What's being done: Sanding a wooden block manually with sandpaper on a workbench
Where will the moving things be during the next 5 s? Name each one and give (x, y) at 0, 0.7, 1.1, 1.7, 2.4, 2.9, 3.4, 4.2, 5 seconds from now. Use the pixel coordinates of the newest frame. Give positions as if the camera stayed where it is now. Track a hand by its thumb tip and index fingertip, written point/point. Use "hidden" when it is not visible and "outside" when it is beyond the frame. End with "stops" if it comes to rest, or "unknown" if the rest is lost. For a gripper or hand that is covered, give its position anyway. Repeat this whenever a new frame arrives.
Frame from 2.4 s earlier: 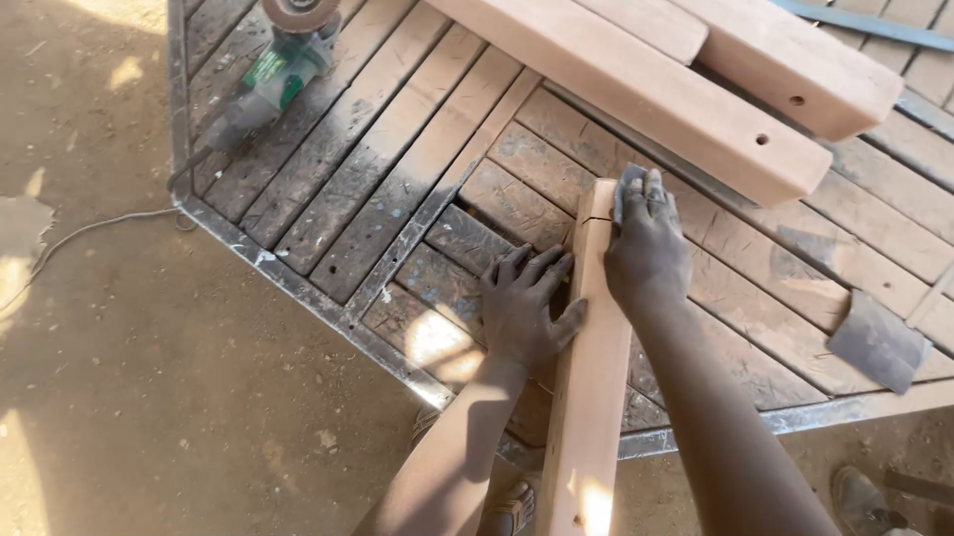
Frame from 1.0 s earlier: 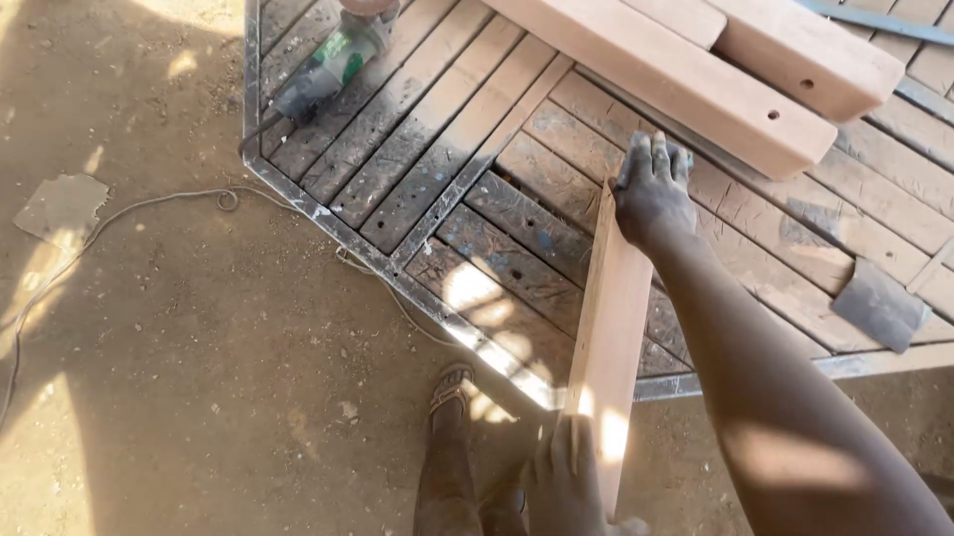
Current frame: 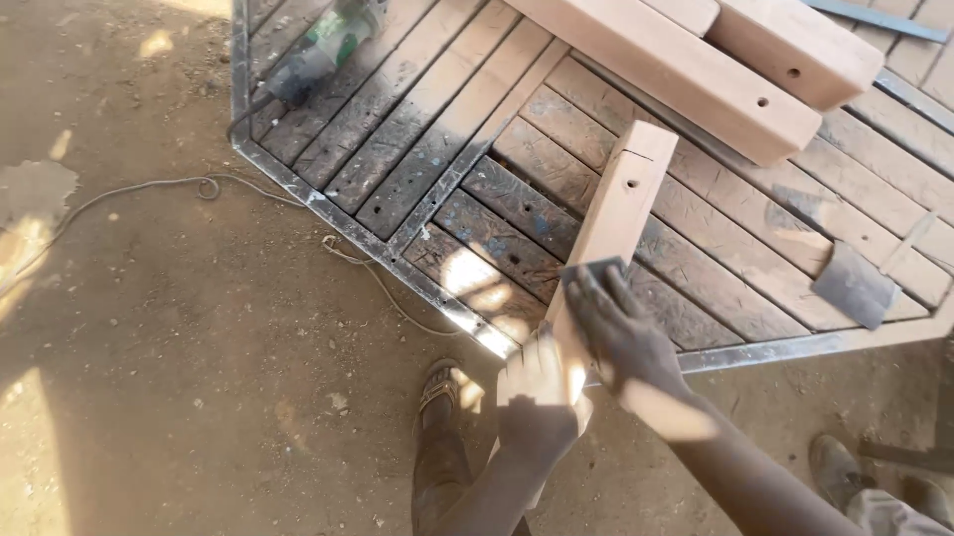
short wooden block with drilled holes: (583, 305) (573, 304) (582, 290) (581, 291) (584, 292) hidden hidden (593, 300) (592, 278)
folded piece of grey sandpaper: (593, 283) (603, 268) (545, 453) (522, 465) (575, 295) (600, 241) (601, 206) (606, 374) (622, 291)
left hand: (567, 400)/(542, 337) (538, 397)/(525, 353) (496, 418)/(527, 439) (509, 418)/(532, 426) (502, 413)/(540, 426) unknown
right hand: (597, 315)/(574, 266) (594, 300)/(583, 258) (518, 508)/(516, 457) (526, 484)/(510, 440) (553, 317)/(553, 285) (575, 281)/(570, 243) (573, 241)/(585, 207) (567, 393)/(587, 359) (601, 330)/(600, 274)

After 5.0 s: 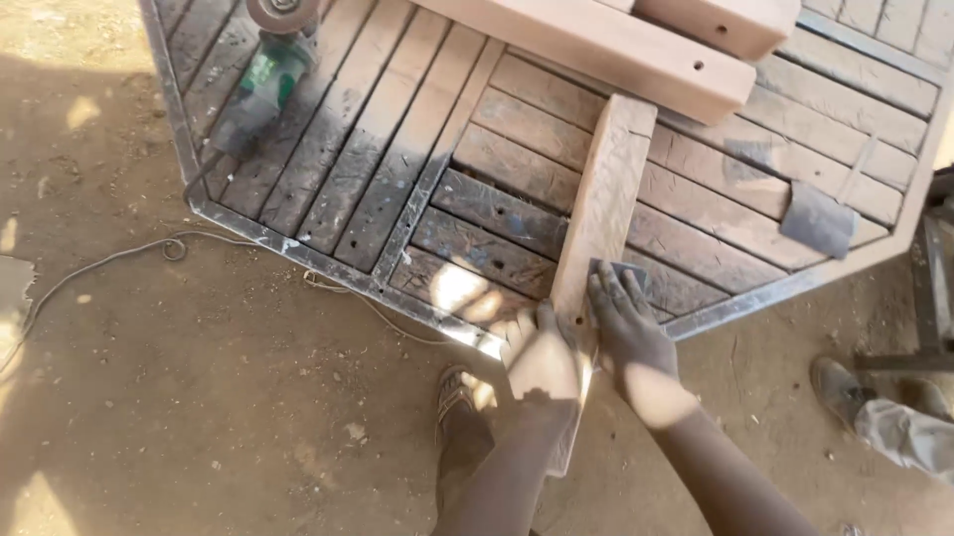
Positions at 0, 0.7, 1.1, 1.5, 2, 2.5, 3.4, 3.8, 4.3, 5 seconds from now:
folded piece of grey sandpaper: (619, 283) (636, 125) (633, 159) (612, 166) (625, 224) (611, 239) (637, 108) (559, 389) (598, 308) (568, 436)
left hand: (571, 334)/(548, 308) (575, 276)/(562, 269) (575, 267)/(562, 256) (575, 261)/(564, 254) (574, 265)/(559, 252) (574, 264)/(560, 254) (542, 387)/(523, 334) (519, 389)/(535, 398) (503, 388)/(507, 384) (539, 402)/(565, 415)
right hand: (604, 324)/(595, 271) (608, 167)/(601, 131) (620, 189)/(609, 145) (597, 194)/(589, 153) (589, 245)/(598, 209) (590, 264)/(588, 221) (616, 128)/(619, 121) (544, 373)/(550, 360) (584, 324)/(578, 303) (546, 461)/(537, 448)

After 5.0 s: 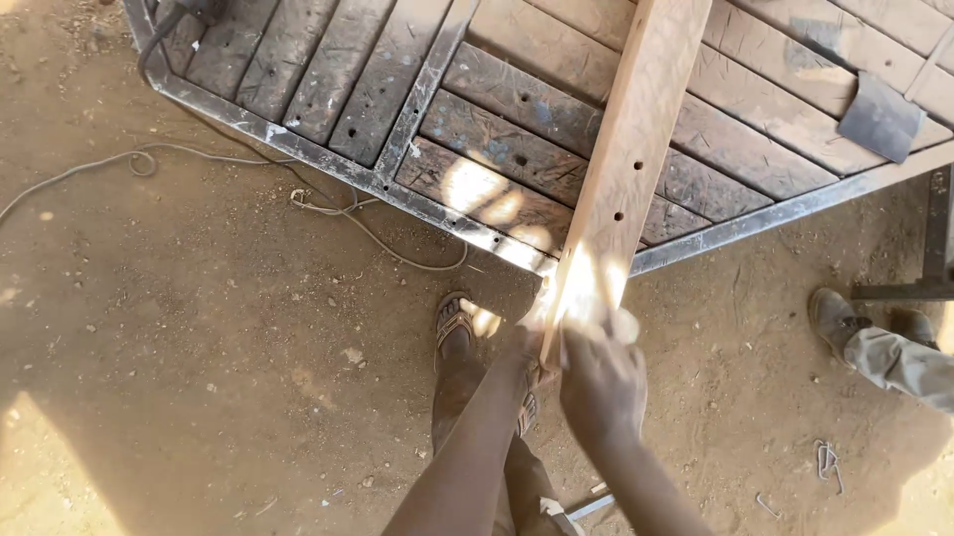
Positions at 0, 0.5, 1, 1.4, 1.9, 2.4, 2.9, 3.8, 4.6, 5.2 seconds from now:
short wooden block with drilled holes: (626, 167) (633, 130) (653, 122) (649, 126) (624, 127) (639, 128) (634, 119) (637, 114) (626, 121) (628, 126)
folded piece of grey sandpaper: (599, 325) (626, 240) (647, 226) (617, 256) (616, 207) outside outside (662, 136) (679, 106) outside
left hand: (561, 296)/(585, 311) (499, 275)/(513, 285) (480, 306)/(489, 316) (547, 319)/(552, 330) (538, 286)/(546, 299) (600, 142)/(601, 128) (591, 77)/(605, 55) (580, 67)/(608, 42) (595, 74)/(602, 56) (582, 93)/(577, 48)
right hand: (574, 351)/(565, 339) (601, 256)/(631, 252) (635, 255)/(620, 242) (592, 262)/(576, 281) (619, 196)/(609, 197) (674, 23)/outside outside (646, 162)/(636, 110) (654, 129)/(675, 82) outside

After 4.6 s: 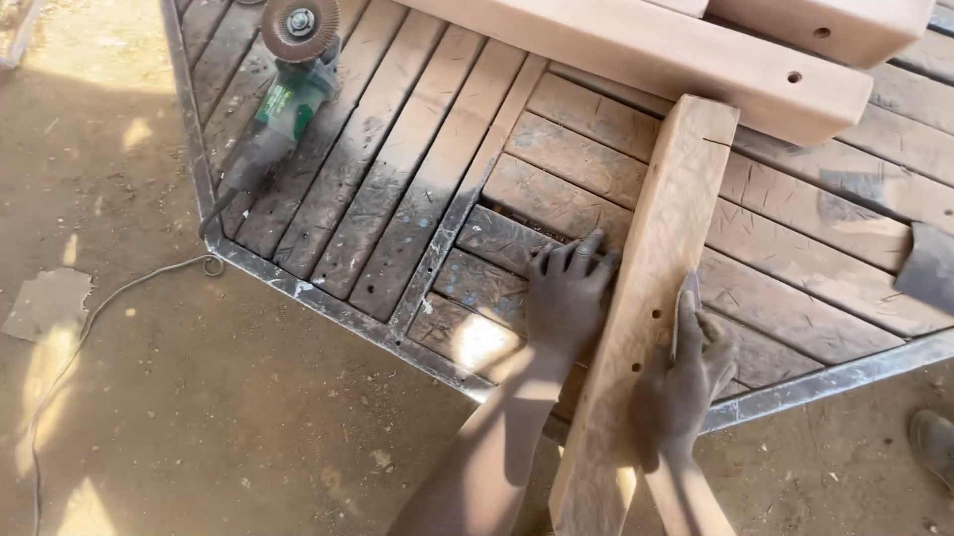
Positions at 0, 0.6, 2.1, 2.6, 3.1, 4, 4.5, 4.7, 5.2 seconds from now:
short wooden block with drilled holes: (642, 313) (646, 316) (655, 320) (644, 313) (651, 318) (737, 355) (708, 333) (663, 309) (682, 320)
folded piece of grey sandpaper: (692, 320) (737, 162) (741, 170) (674, 292) outside (735, 535) (702, 509) (659, 500) (751, 280)
left hand: (607, 272)/(614, 254) (596, 283)/(588, 246) (596, 283)/(584, 249) (584, 285)/(579, 258) (532, 460)/(525, 443) (624, 441)/(638, 405) (609, 425)/(611, 403) (583, 393)/(581, 395) (578, 422)/(579, 426)
right hand: (667, 340)/(686, 296) (692, 181)/(698, 154) (692, 212)/(687, 171) (646, 330)/(637, 300) outside outside outside/(688, 480) outside/(616, 482) (678, 306)/(690, 265)

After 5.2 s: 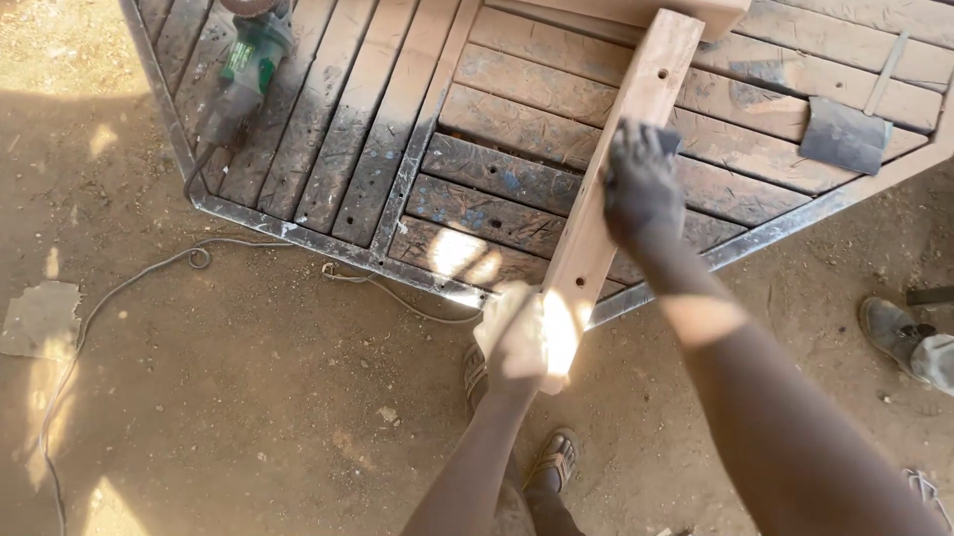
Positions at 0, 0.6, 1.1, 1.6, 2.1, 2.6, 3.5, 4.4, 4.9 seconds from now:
short wooden block with drilled holes: (608, 203) (594, 213) (598, 206) (590, 217) (586, 220) (587, 225) (584, 226) (592, 230) (593, 247)
folded piece of grey sandpaper: (648, 146) (580, 233) (606, 223) (633, 128) (628, 90) (626, 85) (660, 44) (660, 101) (592, 297)
left hand: (528, 287)/(532, 297) (520, 303)/(516, 317) (582, 322)/(542, 267) (611, 224)/(567, 176) (613, 242)/(567, 190) (604, 246)/(564, 189) (604, 238)/(563, 188) (583, 224)/(568, 194) (575, 222)/(573, 204)
right hand: (597, 181)/(602, 145) (551, 269)/(537, 236) (569, 247)/(572, 201) (610, 150)/(610, 111) (598, 122)/(606, 80) (613, 112)/(602, 77) (642, 86)/(636, 49) (621, 145)/(624, 108) (573, 284)/(591, 280)

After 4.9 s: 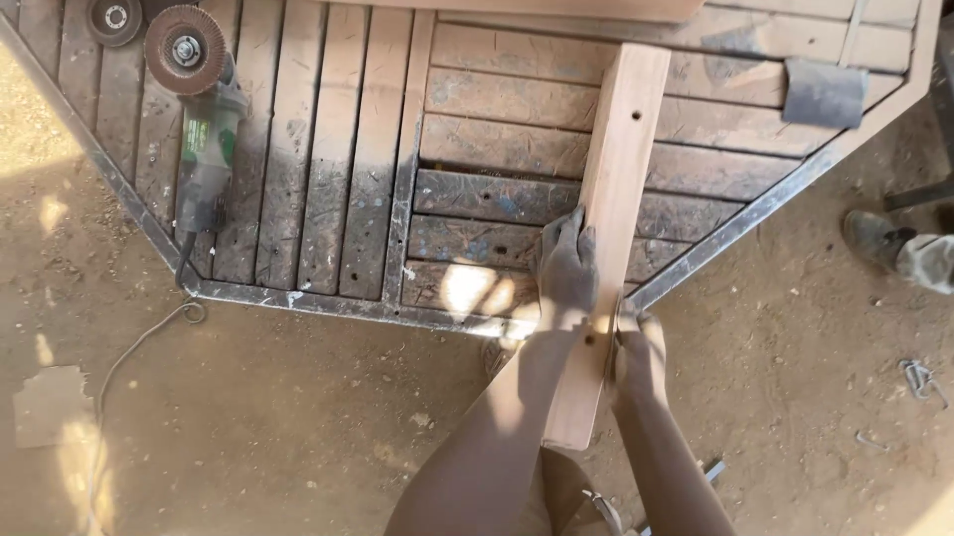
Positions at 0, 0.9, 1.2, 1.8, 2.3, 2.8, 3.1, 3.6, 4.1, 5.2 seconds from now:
folded piece of grey sandpaper: (623, 319) (627, 306) (623, 334) (625, 299) (660, 271) (597, 366) (597, 385) (594, 396) (605, 420) (602, 391)
left hand: (587, 234)/(579, 214) (588, 237)/(567, 239) (595, 238)/(573, 238) (589, 238)/(568, 235) (585, 237)/(568, 238) (585, 240)/(567, 239) (589, 240)/(568, 242) (588, 238)/(567, 240) (589, 239)/(569, 242) (594, 234)/(568, 234)
right hand: (603, 312)/(616, 298) (616, 301)/(612, 301) (626, 305)/(624, 296) (605, 275)/(632, 277) (665, 253)/(681, 238) (596, 374)/(581, 359) (597, 347)/(621, 346) (588, 409)/(590, 359) (582, 412)/(623, 395) (589, 395)/(619, 378)

